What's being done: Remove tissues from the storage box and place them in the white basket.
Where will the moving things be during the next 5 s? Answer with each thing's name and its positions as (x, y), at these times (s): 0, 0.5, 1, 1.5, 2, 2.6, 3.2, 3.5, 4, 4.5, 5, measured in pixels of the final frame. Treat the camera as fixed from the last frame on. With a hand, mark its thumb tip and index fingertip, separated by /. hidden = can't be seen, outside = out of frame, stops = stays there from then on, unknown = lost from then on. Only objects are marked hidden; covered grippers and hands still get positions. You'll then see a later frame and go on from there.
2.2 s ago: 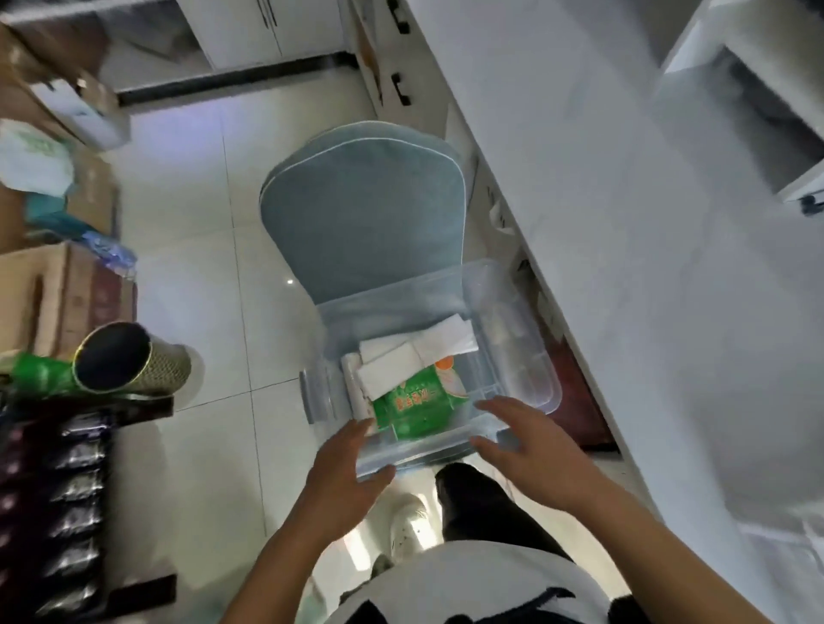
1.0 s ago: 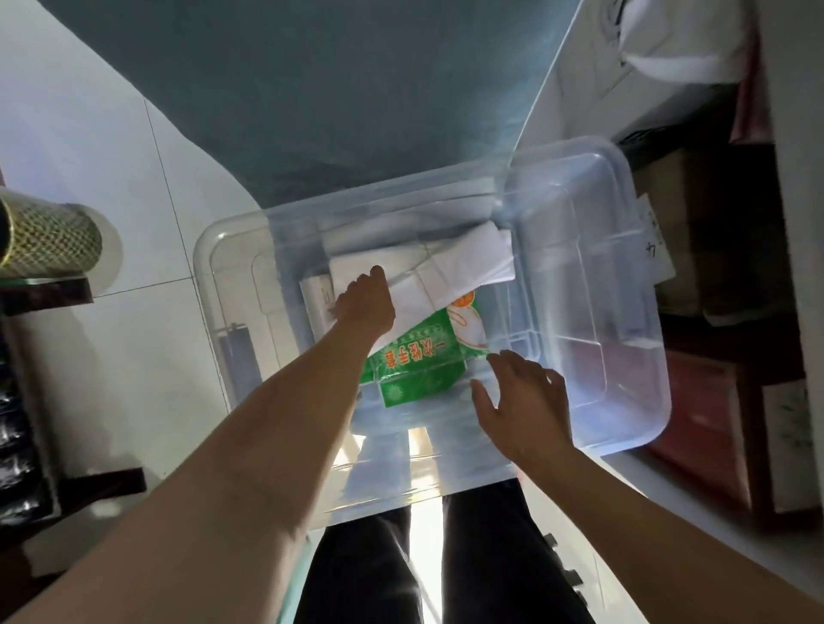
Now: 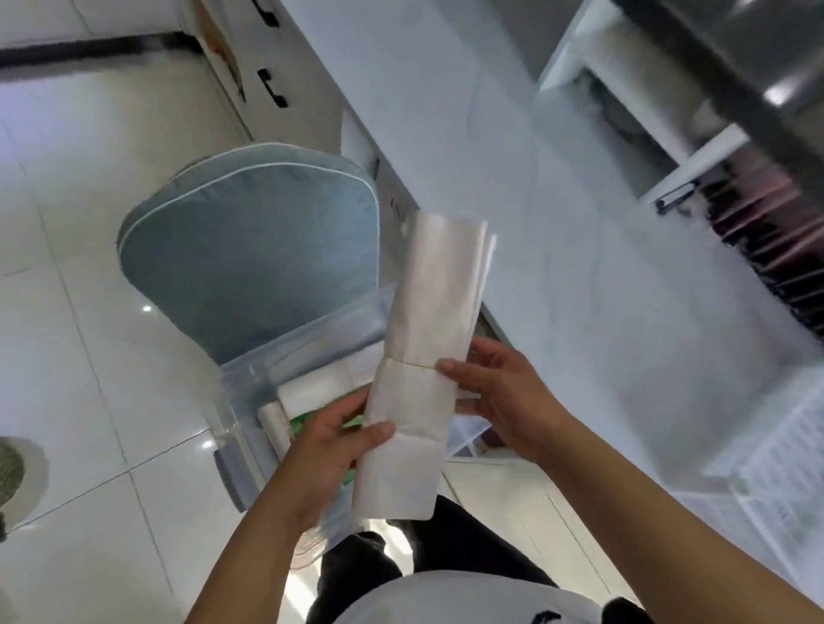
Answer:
white tissue bundle with rubber band: (422, 367) (788, 464) outside (757, 447) (782, 432) stops
white tissue bundle with rubber band: (340, 380) (340, 380) (340, 380) (340, 380) (340, 380) (340, 380) (340, 380) (342, 370) (361, 409) (500, 360) outside
left hand: (398, 423)/(397, 380) (793, 498)/(793, 449) (803, 482)/(803, 442) (754, 463)/(796, 439) (766, 429)/(769, 364) (364, 479)/(338, 446) (314, 408)/(317, 372) (309, 393)/(316, 376) (338, 428)/(346, 402) (486, 357)/(485, 329) outside
right hand: (440, 365)/(434, 343) outside outside (806, 465)/outside outside (426, 478)/(421, 438) (377, 392)/(366, 360) (374, 371)/(364, 361) (383, 388)/(370, 392) (585, 360)/(597, 316) outside

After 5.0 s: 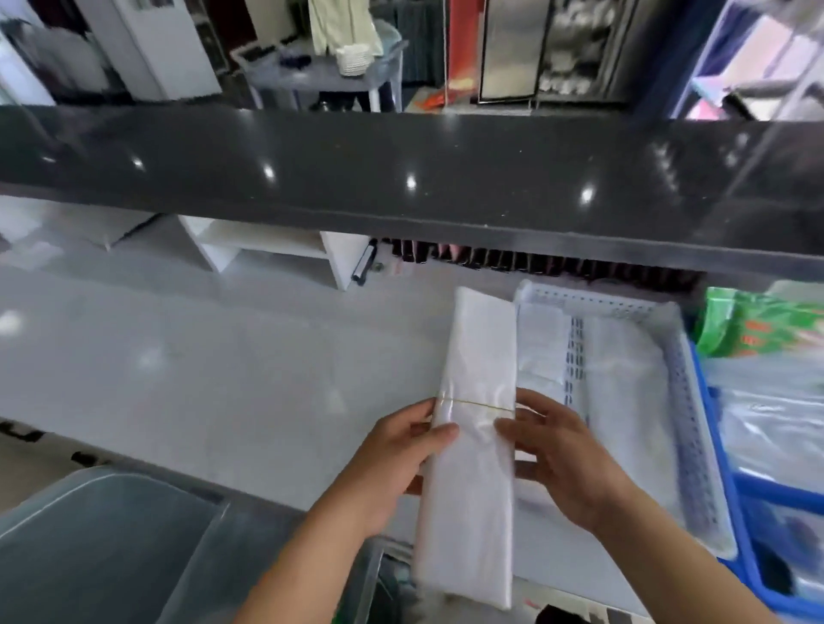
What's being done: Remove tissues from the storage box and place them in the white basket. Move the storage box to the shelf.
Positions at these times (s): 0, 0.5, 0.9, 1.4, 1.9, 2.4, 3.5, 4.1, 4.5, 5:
white tissue bundle with rubber band: (472, 440) (536, 383) stops
clear plastic storage box: (290, 566) (290, 566) (290, 566) (290, 566) (290, 566) (290, 566) outside outside outside outside
left hand: (458, 427)/(470, 407) (497, 441)/(512, 417) (486, 442)/(501, 420) (470, 508)/(459, 461) outside outside outside outside outside outside
right hand: (497, 430)/(487, 402) (559, 383)/(552, 368) (549, 386)/(548, 372) (566, 487)/(586, 440) outside (290, 558)/(294, 511) (265, 539)/(290, 557) (272, 548)/(301, 579) outside outside

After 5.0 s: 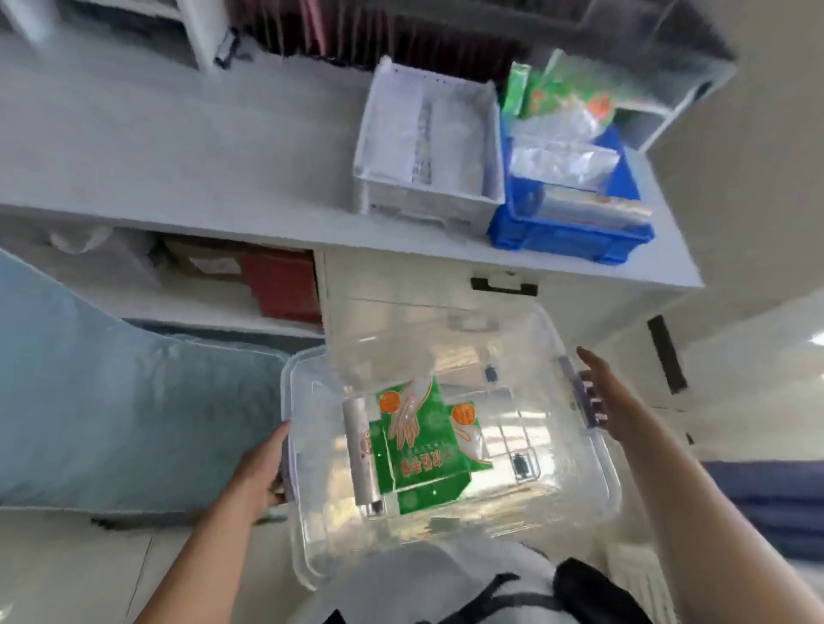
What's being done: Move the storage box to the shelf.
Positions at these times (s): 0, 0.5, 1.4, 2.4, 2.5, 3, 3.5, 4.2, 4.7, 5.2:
clear plastic storage box: (444, 440) (671, 474) (782, 422) (752, 233) (748, 215) (708, 128) (635, 62) outside outside outside
left hand: (301, 423)/(306, 448) (570, 378)/(548, 390) (799, 330)/(773, 331) (700, 178)/(709, 188) (693, 158)/(689, 171) (649, 89)/(645, 104) (588, 28)/(580, 43) outside outside outside
right hand: (579, 354)/(570, 386) outside/(821, 524) outside outside outside/(821, 221) (778, 108)/(772, 117) (696, 29)/(686, 45) outside outside outside

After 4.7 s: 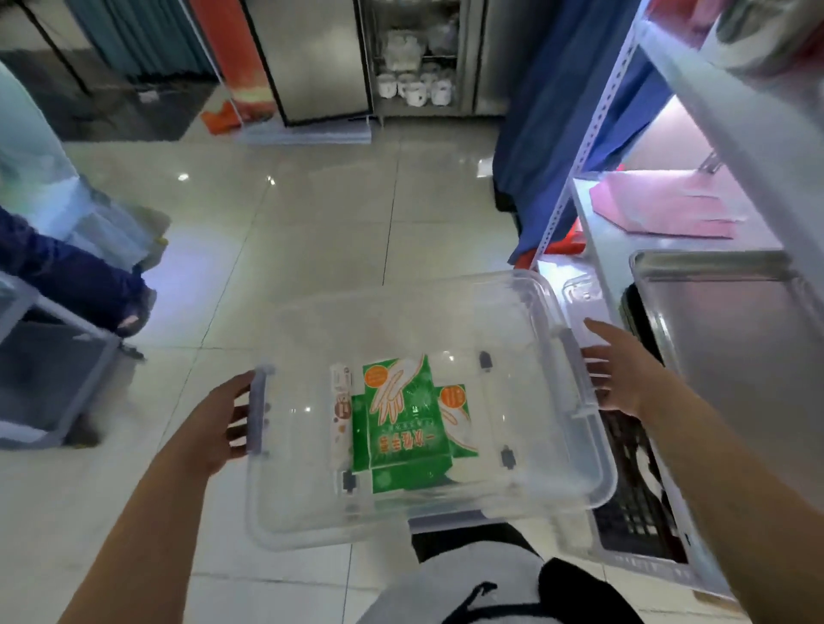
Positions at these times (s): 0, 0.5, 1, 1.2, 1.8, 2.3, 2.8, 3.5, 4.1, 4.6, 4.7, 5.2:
clear plastic storage box: (425, 412) (454, 261) (457, 244) (451, 246) (460, 335) stops
clear plastic box lid: hidden hidden (583, 299) (583, 299) (583, 299) (583, 299) (583, 299) (552, 287) (511, 275) (463, 312) (466, 314) (463, 320)
left hand: (264, 372)/(272, 388) (362, 181)/(365, 193) (445, 167)/(438, 176) (455, 174)/(448, 179) (474, 274)/(469, 278) (488, 279)/(489, 275) (543, 294)/(564, 287) (520, 285)/(528, 289) (498, 219)/(500, 206) (505, 257)/(512, 254) (507, 260)/(514, 257) (484, 276)/(488, 274)
right hand: (577, 325)/(565, 360) (578, 227)/(568, 247) (526, 265)/(512, 275) (498, 272)/(486, 282) (471, 371)/(466, 377) (481, 365)/(500, 380) (531, 326)/(558, 335) (511, 327)/(537, 335) (516, 342)/(535, 369) (485, 362)/(481, 371) (483, 365)/(478, 369) (466, 371)/(476, 382)

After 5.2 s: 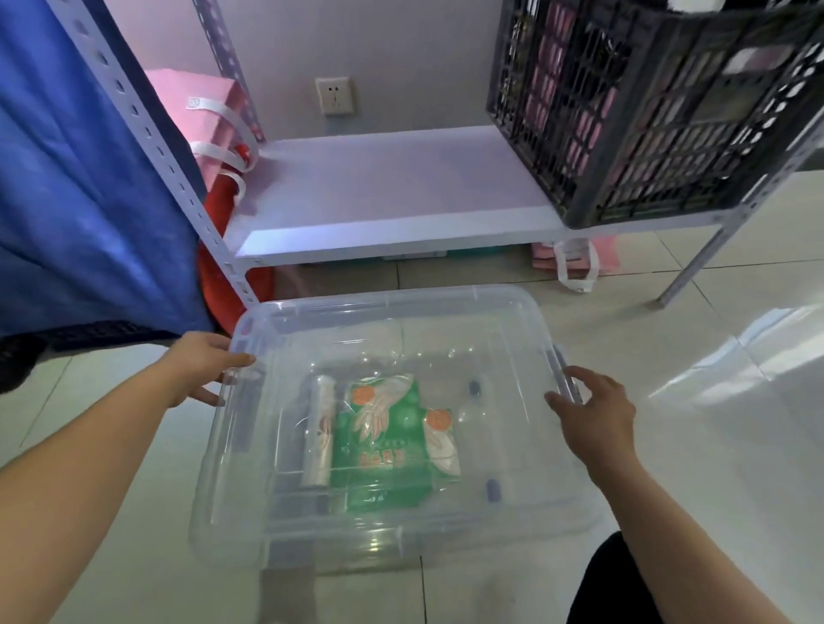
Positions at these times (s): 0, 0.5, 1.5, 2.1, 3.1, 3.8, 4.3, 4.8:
clear plastic storage box: (397, 435) (397, 435) (397, 435) (397, 435) (417, 176) (417, 159) (404, 133) (399, 116)
clear plastic box lid: (397, 412) (401, 407) (410, 404) (408, 405) (419, 61) (415, 50) (397, 31) (391, 19)
left hand: (253, 365)/(247, 359) (244, 356)/(252, 347) (256, 388)/(245, 390) (240, 356)/(250, 388) (135, 80)/(153, 76) (338, 167)/(303, 88) (329, 106)/(307, 40) (351, 120)/(310, 41)
right hand: (547, 393)/(563, 371) (547, 392)/(559, 376) (547, 388)/(558, 394) (580, 332)/(563, 373) (671, 60)/(629, 58) (491, 162)/(529, 83) (466, 103)/(494, 54) (447, 116)/(490, 39)

